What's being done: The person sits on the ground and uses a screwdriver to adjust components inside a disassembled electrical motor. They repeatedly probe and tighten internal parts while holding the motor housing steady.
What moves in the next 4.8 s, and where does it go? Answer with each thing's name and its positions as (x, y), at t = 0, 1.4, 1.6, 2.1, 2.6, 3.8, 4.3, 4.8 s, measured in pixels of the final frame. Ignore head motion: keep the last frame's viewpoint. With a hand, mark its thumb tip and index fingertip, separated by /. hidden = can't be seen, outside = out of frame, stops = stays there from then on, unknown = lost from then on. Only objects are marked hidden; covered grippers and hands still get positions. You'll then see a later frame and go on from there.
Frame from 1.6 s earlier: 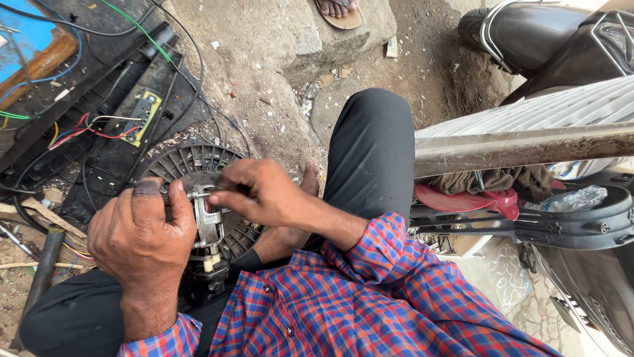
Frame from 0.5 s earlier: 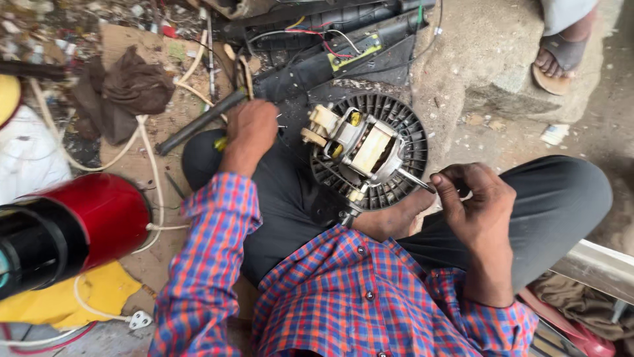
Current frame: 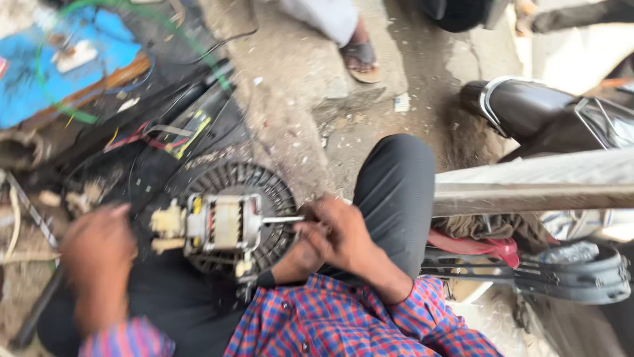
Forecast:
yellow tester screwdriver: hidden (301, 251) (287, 255) (280, 253) (271, 252) (272, 253) (273, 251) (267, 251)
left hand: (118, 206)/(124, 207) (247, 262)/(245, 206) (249, 267)/(248, 212) (240, 248)/(235, 201) (233, 248)/(232, 201) (246, 241)/(242, 198) stops
right hand: (300, 231)/(303, 211) (309, 257)/(307, 249) (290, 259)/(289, 252) (284, 261)/(282, 250) (272, 262)/(270, 247) (272, 255)/(271, 254) (270, 259)/(271, 251) (267, 264)/(270, 248)

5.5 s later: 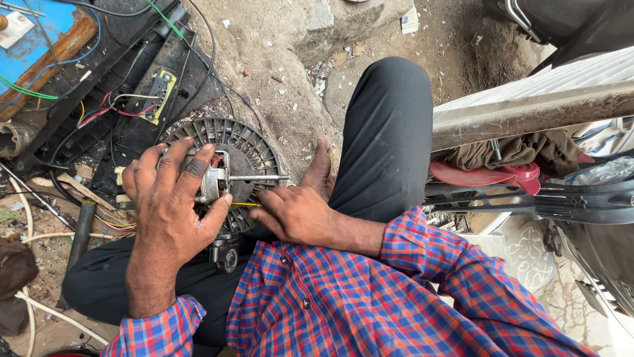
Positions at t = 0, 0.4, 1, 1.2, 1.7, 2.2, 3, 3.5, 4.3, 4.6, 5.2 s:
metal fan motor with shaft: (188, 178) (190, 179) (190, 177) (190, 178) (191, 178) (191, 178) (191, 177) (192, 177) (198, 168) stops
yellow tester screwdriver: (260, 205) (260, 207) (260, 203) (263, 205) (261, 207) (260, 205) (261, 204) (261, 202) (257, 195) stops
left hand: (226, 200)/(211, 150) (230, 202)/(214, 151) (230, 201)/(215, 151) (230, 200)/(214, 151) (232, 201)/(217, 151) (231, 201)/(216, 152) (232, 200)/(217, 150) (231, 201)/(217, 152) (233, 187)/(218, 139) stops
right hand: (256, 220)/(260, 198) (255, 223)/(259, 199) (259, 216)/(259, 199) (257, 221)/(262, 199) (257, 222)/(261, 200) (257, 216)/(264, 202) (261, 219)/(260, 196) (258, 213)/(265, 200) (262, 208)/(258, 191) (260, 206)/(262, 184) (263, 209)/(256, 188)

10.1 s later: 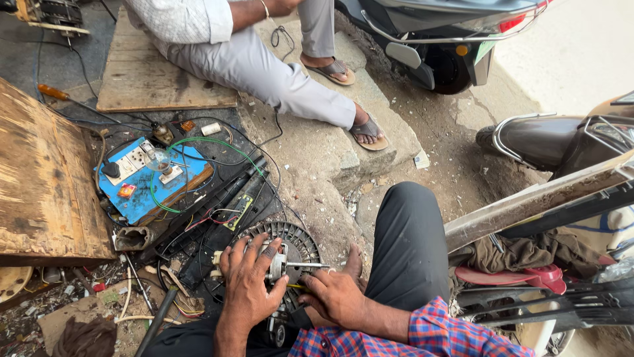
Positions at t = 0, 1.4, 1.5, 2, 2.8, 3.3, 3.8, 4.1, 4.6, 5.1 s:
yellow tester screwdriver: (306, 288) (329, 295) (324, 298) (312, 297) (316, 291) (315, 290) (312, 291) (313, 295) (321, 288) (325, 283)
left hand: (283, 281)/(279, 239) (287, 289)/(271, 247) (283, 290)/(263, 251) (207, 325)/(190, 311) (229, 316)/(220, 312) (227, 317)/(221, 319) (213, 327)/(208, 330) (214, 325)/(206, 326) (205, 332)/(188, 328) (169, 296)/(158, 293)
right hand: (306, 299)/(305, 280) (336, 300)/(333, 293) (334, 302)/(332, 295) (323, 297)/(320, 292) (326, 283)/(325, 285) (328, 283)/(324, 285) (322, 288)/(321, 285) (320, 294)/(322, 279) (328, 289)/(329, 278) (338, 276)/(336, 275)

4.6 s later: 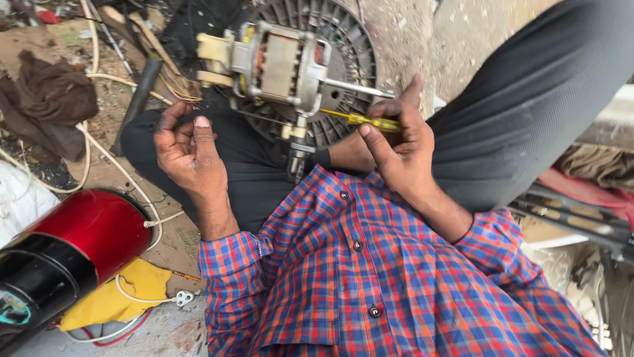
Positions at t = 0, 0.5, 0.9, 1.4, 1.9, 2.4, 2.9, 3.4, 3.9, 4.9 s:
yellow tester screwdriver: (359, 119) (366, 115) (376, 112) (381, 111) (380, 111) (375, 118) stops
left hand: (203, 119)/(182, 108) (154, 57)/(139, 46) (165, 53)/(147, 39) (166, 49)/(146, 34) (170, 48)/(148, 36) (170, 52)/(155, 44) (167, 48)/(152, 41) (171, 49)/(157, 46) (169, 48)/(155, 42) (175, 60)/(157, 60)
right hand: (368, 124)/(374, 111) (388, 113)/(386, 110) (388, 114)/(392, 109) (401, 105)/(399, 94) (390, 114)/(395, 109) (393, 115)/(393, 119) (398, 111)/(396, 108) (392, 114)/(395, 100) (400, 111)/(396, 105) (395, 111)/(396, 106)

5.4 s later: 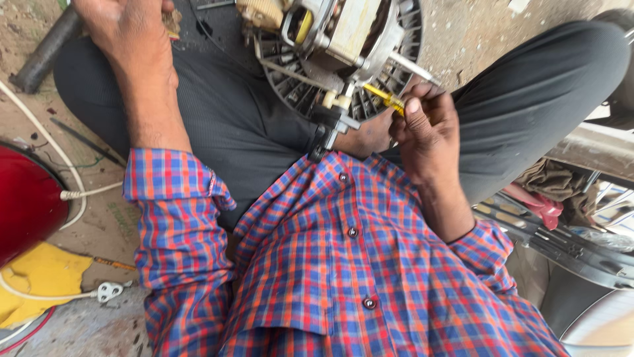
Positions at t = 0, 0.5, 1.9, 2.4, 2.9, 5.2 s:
yellow tester screwdriver: (391, 101) (396, 101) (388, 105) (399, 99) (387, 100) (436, 99)
right hand: (416, 102)/(418, 94) (423, 95)/(417, 99) (402, 112)/(411, 105) (426, 100)/(424, 101) (411, 100)/(409, 102) (450, 102)/(462, 83)

